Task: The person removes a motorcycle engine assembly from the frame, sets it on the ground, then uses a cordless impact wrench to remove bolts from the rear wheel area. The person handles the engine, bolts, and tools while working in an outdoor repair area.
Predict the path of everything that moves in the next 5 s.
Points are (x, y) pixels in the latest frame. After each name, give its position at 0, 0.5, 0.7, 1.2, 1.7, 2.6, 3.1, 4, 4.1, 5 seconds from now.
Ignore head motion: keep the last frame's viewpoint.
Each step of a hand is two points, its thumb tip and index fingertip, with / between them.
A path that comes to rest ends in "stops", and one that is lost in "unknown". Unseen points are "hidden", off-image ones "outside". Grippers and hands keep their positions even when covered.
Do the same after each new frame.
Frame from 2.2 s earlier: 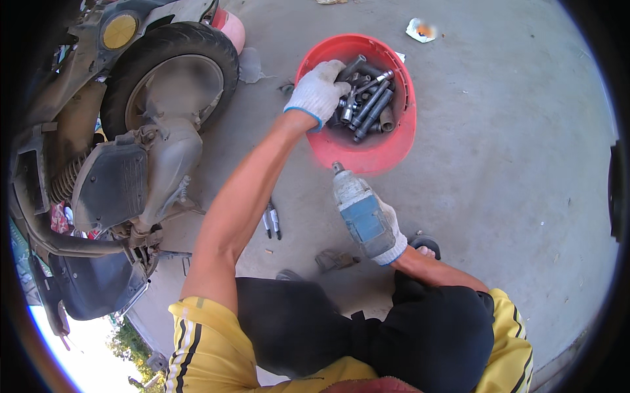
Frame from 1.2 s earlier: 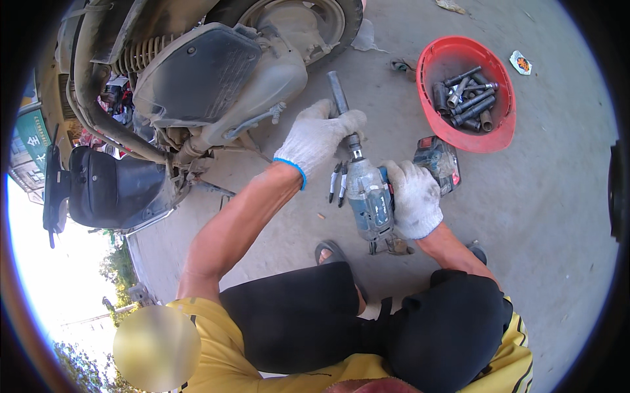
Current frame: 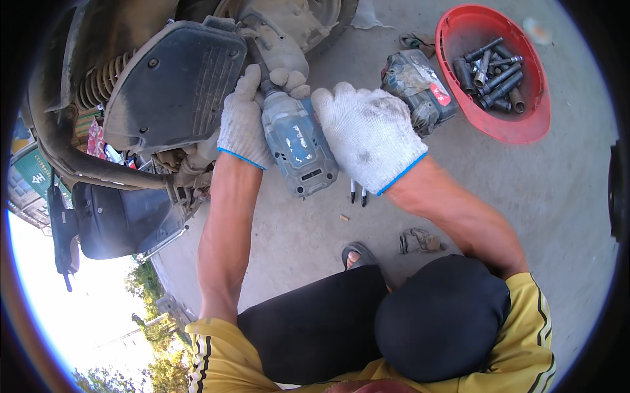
blue cordless impact wrench: (315, 136) (314, 139) (312, 140) (312, 140) (311, 146) (333, 143) (388, 185) (422, 231) stops
long dark steel socket: (259, 65) (260, 62) (258, 63) (257, 62) (255, 66) (282, 64) (338, 109) (372, 179) (371, 180) (386, 194)
left hand: (250, 66)/(276, 77) (251, 67)/(284, 63) (248, 68)/(282, 63) (248, 69)/(285, 63) (248, 72)/(287, 66) (270, 77)/(306, 79) (315, 91)/(310, 88) (363, 146)/(363, 150) (361, 148)/(361, 151) (408, 146)/(406, 150)
right hand: (333, 120)/(332, 110) (330, 141)/(328, 118) (330, 141)/(327, 117) (326, 145)/(325, 118) (327, 147)/(326, 122) (349, 136)/(346, 123) (402, 182)/(396, 160) (423, 227)/(422, 217) stops

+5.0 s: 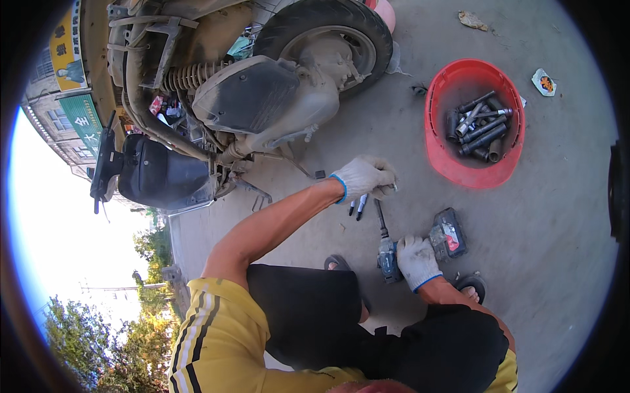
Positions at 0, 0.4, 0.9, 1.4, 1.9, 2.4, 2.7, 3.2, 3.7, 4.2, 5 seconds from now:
small silver bolt: (395, 185) (385, 207) (337, 177) (243, 123) (294, 67) (334, 85) (326, 56) (318, 50) (288, 58) (304, 48) (307, 90)
left hand: (392, 177)/(392, 180) (384, 204)/(384, 206) (318, 85)/(312, 60) (310, 64)/(309, 47) (303, 61)/(302, 55) (243, 66)/(238, 64) (232, 71)/(234, 71) (230, 76)/(232, 75) (232, 77)/(230, 78) (229, 78)/(229, 76) (233, 72)/(221, 64)
right hand: (404, 253)/(404, 243) (390, 227)/(396, 215) (397, 162)/(394, 151) (316, 77)/(327, 74) (348, 39)/(357, 36) (356, 91)/(357, 89) (333, 73)/(338, 69) (324, 61)/(324, 55) (297, 63)/(297, 59) (310, 63)/(310, 58) (314, 97)/(316, 94)

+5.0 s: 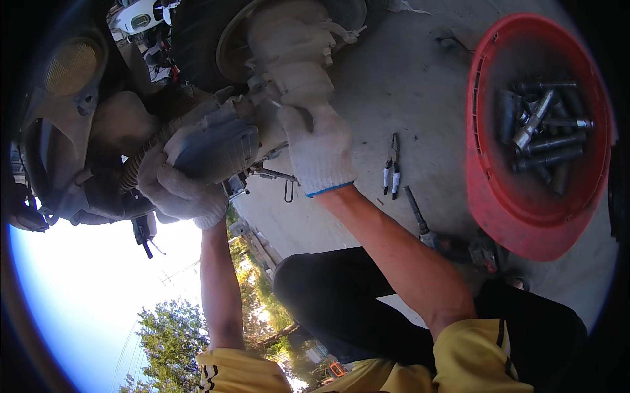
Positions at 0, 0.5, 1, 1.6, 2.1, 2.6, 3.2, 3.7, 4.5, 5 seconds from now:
blue cordless impact wrench: (453, 250) (453, 250) (453, 250) (453, 250) (453, 250) (405, 260) (414, 264) (390, 272) (400, 253) (392, 249)
long dark steel socket: (415, 209) (415, 209) (415, 209) (415, 209) (415, 209) (420, 207) (427, 202) (419, 207) stops
small silver bolt: (276, 103) (394, 125) (396, 121) (373, 104) (378, 107) stops
left hand: (169, 167)/(155, 154) (168, 159)/(166, 147) (191, 182)/(175, 192) (211, 202)/(203, 210) (316, 215)/(318, 205) (277, 186)/(274, 175) (196, 175)/(165, 175) unknown
right hand: (288, 112)/(291, 102) (402, 118)/(399, 107) (424, 117)/(422, 96) (402, 90)/(405, 81) (485, 164)/(490, 147) (477, 250)/(475, 222) (483, 243)/(477, 216) (474, 258)/(468, 230) (464, 255)/(465, 236) unknown

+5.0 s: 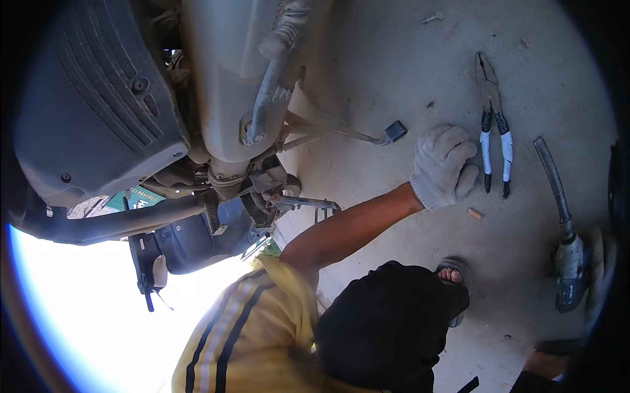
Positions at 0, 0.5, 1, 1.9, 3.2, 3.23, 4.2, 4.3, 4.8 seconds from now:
blue cordless impact wrench: (562, 285) (533, 296) outside (576, 303) outside outside (482, 230) (463, 214) (377, 188)
long dark steel socket: (539, 196) (510, 208) (502, 288) hidden hidden hidden hidden hidden hidden
long dark steel socket: hidden hidden hidden hidden (381, 175) (374, 174) (319, 60) (291, 53) (207, 52)
left hand: (467, 169)/(472, 151) (482, 176)/(480, 152) (525, 249)/(522, 227) unknown

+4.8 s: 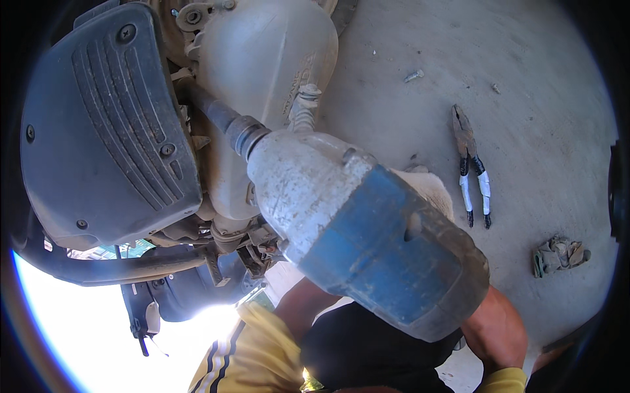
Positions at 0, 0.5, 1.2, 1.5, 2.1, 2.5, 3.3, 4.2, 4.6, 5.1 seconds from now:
blue cordless impact wrench: (369, 236) (311, 273) (309, 274) (309, 273) (327, 257) (368, 289) (472, 326) (532, 281) (510, 292) (420, 271)
long dark steel socket: (219, 113) (206, 134) (209, 128) (204, 129) (210, 120) (238, 145) (403, 220) (495, 166) (447, 171) (288, 174)
left hand: (440, 203)/(436, 181) (435, 203)/(434, 181) (434, 203)/(433, 181) (433, 210)/(432, 189) (431, 210)/(428, 190) (430, 212)/(425, 191) (356, 166)/(362, 146) (433, 101)/(429, 86) (368, 191)/(358, 176) (376, 263)/(367, 255)
right hand: (362, 289)/(363, 246) (328, 253)/(324, 195) (332, 236)/(322, 203) (327, 238)/(322, 208) (352, 237)/(334, 185) (389, 256)/(369, 215) (452, 308)/(460, 287) (515, 295)/(517, 278) (488, 298)/(491, 276) (384, 265)/(392, 238)

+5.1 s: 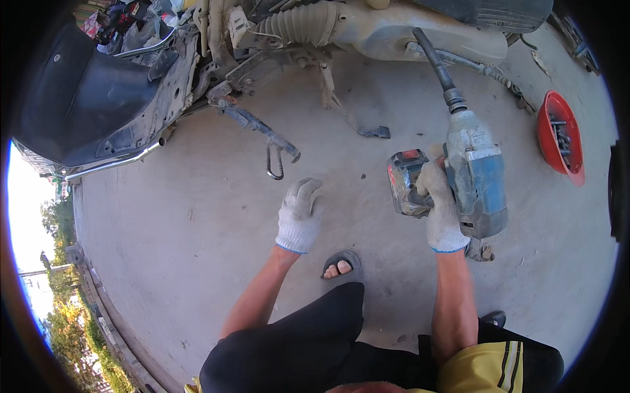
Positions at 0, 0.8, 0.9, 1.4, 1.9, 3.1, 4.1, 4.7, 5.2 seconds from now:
blue cordless impact wrench: (467, 179) (442, 147) (442, 139) (428, 138) (445, 146) (448, 143) (442, 185) (421, 238) (416, 237)
long dark steel socket: (438, 67) (391, 26) (387, 21) (389, 20) (405, 22) (401, 24) (394, 73) (414, 165) (414, 147)
left hand: (319, 197)/(319, 183) (337, 211)/(337, 196) (336, 211)/(337, 197) (344, 214)/(341, 199) (341, 211)/(339, 198) (338, 209)/(337, 197) (355, 37)/(352, 22) (410, 127)/(414, 129) (431, 114)/(434, 117)
right hand: (430, 169)/(437, 156) (389, 144)/(399, 123) (388, 137)/(394, 120) (389, 127)/(381, 115) (394, 131)/(403, 137) (396, 133)/(405, 121) (409, 173)/(412, 152) (427, 238)/(430, 215) (418, 242)/(426, 213)

